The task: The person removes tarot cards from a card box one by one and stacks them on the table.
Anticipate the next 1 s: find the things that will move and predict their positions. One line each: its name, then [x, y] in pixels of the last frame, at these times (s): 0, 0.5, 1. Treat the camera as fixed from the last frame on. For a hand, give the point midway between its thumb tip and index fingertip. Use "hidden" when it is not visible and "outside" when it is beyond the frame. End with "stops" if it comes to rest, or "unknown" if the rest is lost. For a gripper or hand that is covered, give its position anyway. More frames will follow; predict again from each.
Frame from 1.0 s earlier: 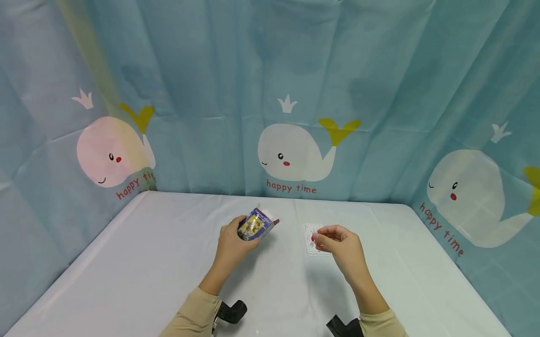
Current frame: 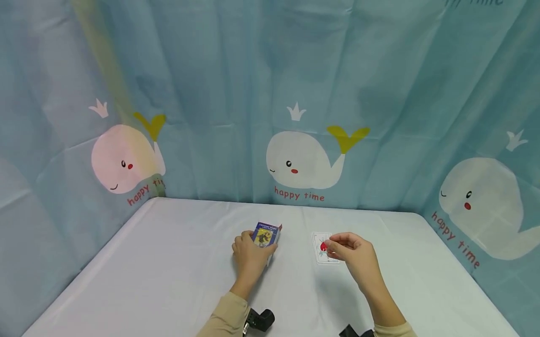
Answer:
right hand: [323, 243] [332, 238] [346, 232]

